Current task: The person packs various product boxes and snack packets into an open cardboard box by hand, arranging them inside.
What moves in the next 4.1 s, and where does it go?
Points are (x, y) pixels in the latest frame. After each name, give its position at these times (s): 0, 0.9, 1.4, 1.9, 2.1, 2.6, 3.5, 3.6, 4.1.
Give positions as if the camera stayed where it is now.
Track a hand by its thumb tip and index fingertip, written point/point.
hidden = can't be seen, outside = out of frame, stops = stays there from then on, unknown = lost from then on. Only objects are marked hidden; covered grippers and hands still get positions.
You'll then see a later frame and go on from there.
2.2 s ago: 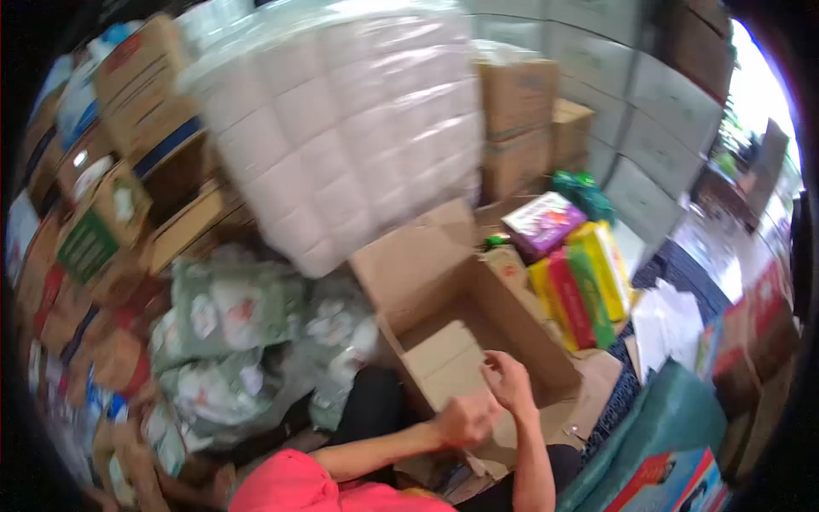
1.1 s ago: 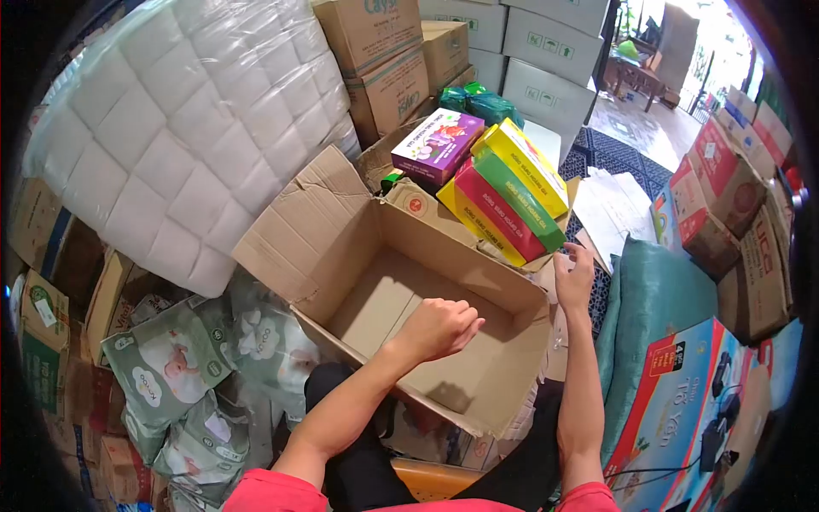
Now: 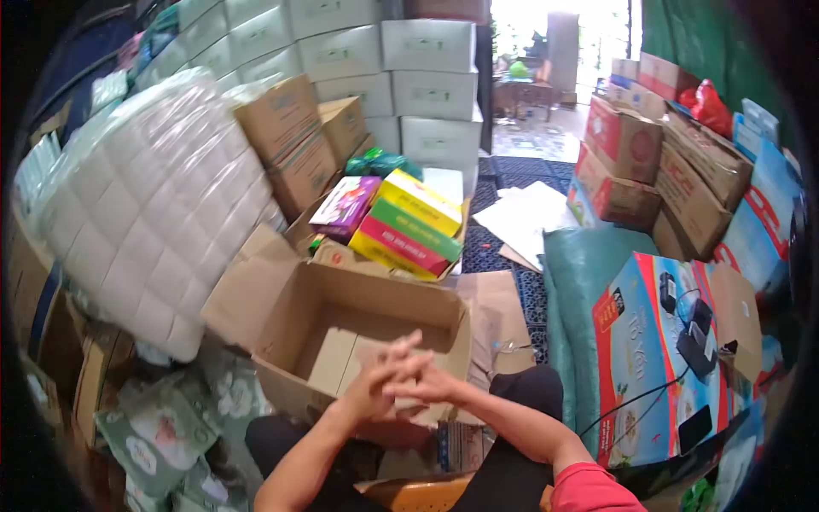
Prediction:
left hand: (424, 406)/(432, 358) (404, 419)/(427, 376) (411, 400)/(427, 362) (415, 394)/(430, 356) (414, 393)/(429, 356) (406, 385)/(427, 355) (398, 382)/(421, 352) stops
right hand: (387, 394)/(371, 370) (392, 412)/(377, 382) (392, 404)/(383, 377) (393, 394)/(391, 371) (394, 394)/(388, 371) (392, 388)/(385, 362) stops

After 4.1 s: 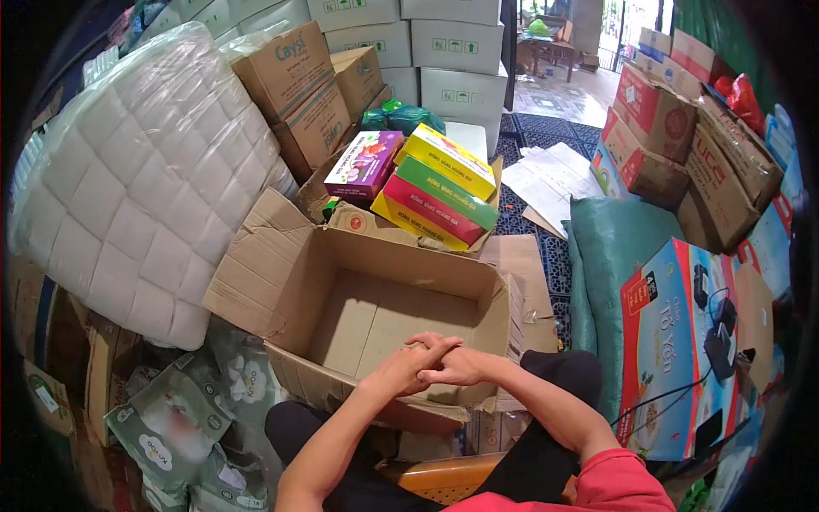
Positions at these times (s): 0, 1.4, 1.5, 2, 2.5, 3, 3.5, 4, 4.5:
green and white cake box: (445, 193) (450, 189) (449, 186) (373, 260) (390, 328) (432, 313) (435, 312) stops
left hand: (427, 372)/(457, 338) (415, 156)/(404, 161) (407, 154)/(393, 153) (295, 262)/(300, 261) (367, 300)/(348, 301) (406, 292)/(385, 292) (400, 289)/(390, 294) (407, 185)/(391, 170) (398, 196)/(397, 180)
right hand: (422, 377)/(413, 348) (490, 210)/(488, 213) (489, 210)/(487, 214) (428, 274)/(426, 262) (415, 331)/(424, 337) (436, 307)/(438, 315) (414, 300)/(419, 295) (454, 237)/(479, 214) (458, 219)/(472, 221)

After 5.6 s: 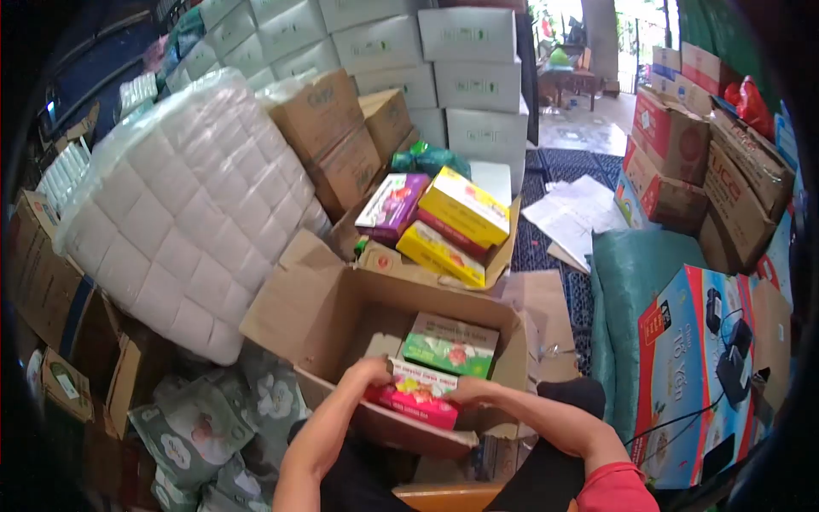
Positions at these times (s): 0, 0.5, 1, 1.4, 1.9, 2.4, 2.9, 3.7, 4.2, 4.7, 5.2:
pink and white cake box: (417, 392) (429, 395) stops
yellow and white cake box: (440, 255) (440, 255) (440, 255) (446, 254) (433, 244) (405, 318) (395, 346) (371, 352) stops
yellow and white cake box: (467, 204) (467, 204) (467, 204) (467, 204) (467, 204) (467, 204) (467, 204) (467, 204) (467, 204) (471, 205) (429, 225)
left hand: (401, 382)/(389, 364) (413, 390)/(408, 379) (413, 372)/(406, 358) (413, 232)/(394, 234) (399, 260)/(369, 234) (360, 328)/(355, 307) (367, 351)/(362, 356) (370, 361)/(374, 366) (411, 240)/(416, 253) (443, 180)/(436, 200) (396, 236)/(396, 235)
right hand: (438, 399)/(457, 403) (444, 403)/(456, 383) (440, 399)/(446, 376) (438, 309)/(437, 297) (464, 265)/(486, 256) (451, 323)/(461, 327) (409, 337)/(427, 331) (366, 328)/(376, 324) (447, 275)/(438, 272) (451, 277)/(444, 275) (474, 275)/(465, 272)

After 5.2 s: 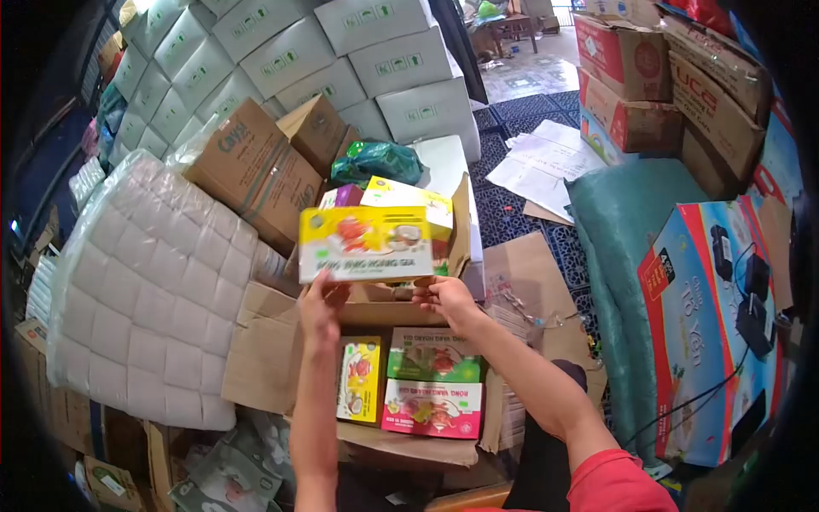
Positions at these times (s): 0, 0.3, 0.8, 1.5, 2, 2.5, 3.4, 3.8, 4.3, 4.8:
yellow and white cake box: (366, 243) (350, 330) (405, 374) (434, 352) (425, 356) (424, 357) (429, 352) stops
yellow and white cake box: (409, 201) (409, 201) (409, 201) (409, 201) (409, 201) (409, 201) (409, 201) (404, 208) (319, 311) (390, 403)
left hand: (327, 272)/(331, 268) (309, 361)/(312, 352) (365, 375)/(357, 375) (399, 355)/(387, 361) (364, 369)/(340, 358) (367, 365)/(351, 365) (355, 242)/(357, 245) (401, 205)/(394, 218) (315, 341)/(325, 329) (346, 391)/(339, 385)
right hand: (428, 285)/(417, 284) (405, 307)/(409, 305) (428, 379)/(433, 376) (448, 343)/(458, 345) (422, 355)/(438, 320) (417, 366)/(431, 329) (405, 364)/(406, 348) (400, 367)/(396, 356) (416, 307)/(398, 313) (428, 369)/(423, 371)

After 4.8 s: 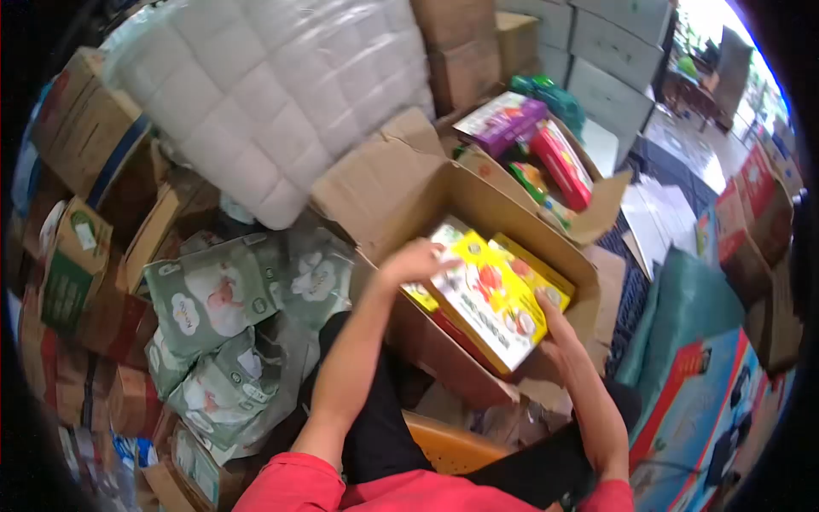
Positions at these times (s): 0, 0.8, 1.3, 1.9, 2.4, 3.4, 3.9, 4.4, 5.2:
yellow and white cake box: (488, 300) (486, 327) stops
purple and white cake box: (500, 122) (500, 122) (500, 122) (500, 122) (500, 122) (500, 122) (504, 123) (498, 129) (437, 251)
left hand: (458, 262)/(442, 253) (473, 307)/(453, 294) (465, 308)/(453, 294) (482, 299)/(472, 270) (498, 295)/(485, 275) (487, 153)/(487, 155) (481, 122)/(477, 124) (458, 137)/(464, 137) (434, 243)/(411, 239)
right hand: (536, 293)/(524, 292) (522, 327)/(531, 327) (522, 333)/(525, 328) (525, 333)/(527, 326) (513, 332)/(515, 317) (503, 306)/(504, 295) (483, 300)/(482, 291) (502, 231)/(496, 228) (457, 246)/(445, 256)

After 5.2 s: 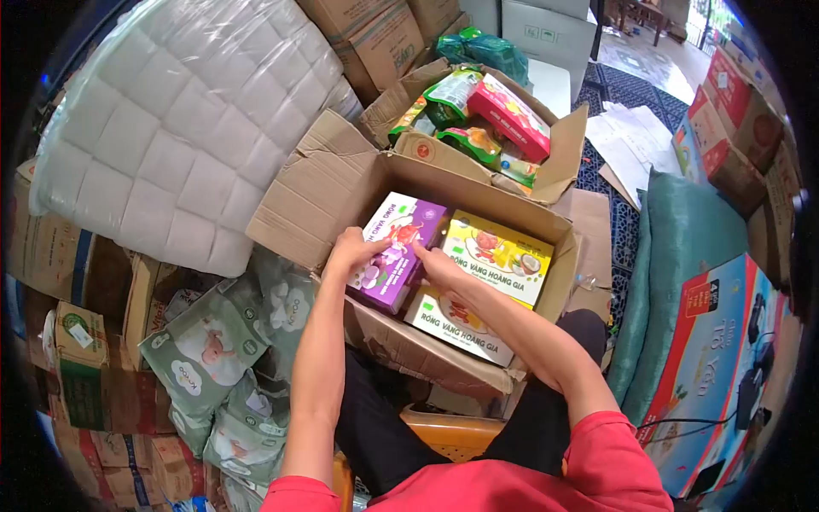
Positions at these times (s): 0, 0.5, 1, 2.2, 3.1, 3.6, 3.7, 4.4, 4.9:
pink and white cake box: (511, 118) (511, 118) (511, 118) (489, 98) (496, 264) (500, 256) (503, 253) (502, 249) (510, 242)
left hand: (389, 243)/(367, 243) (397, 252)/(378, 240) (395, 246)/(379, 233) (452, 95)/(453, 103) (457, 245)/(451, 243) (463, 243)/(439, 225) (461, 242)/(438, 224) (427, 250)/(424, 227) (405, 257)/(387, 227)
right hand: (412, 241)/(404, 253) (411, 260)/(407, 266) (424, 286)/(423, 282) (490, 258)/(490, 253) (537, 253)/(526, 255) (533, 263)/(535, 257) (531, 259)/(533, 253) (475, 302)/(474, 284) (475, 267)/(479, 237)

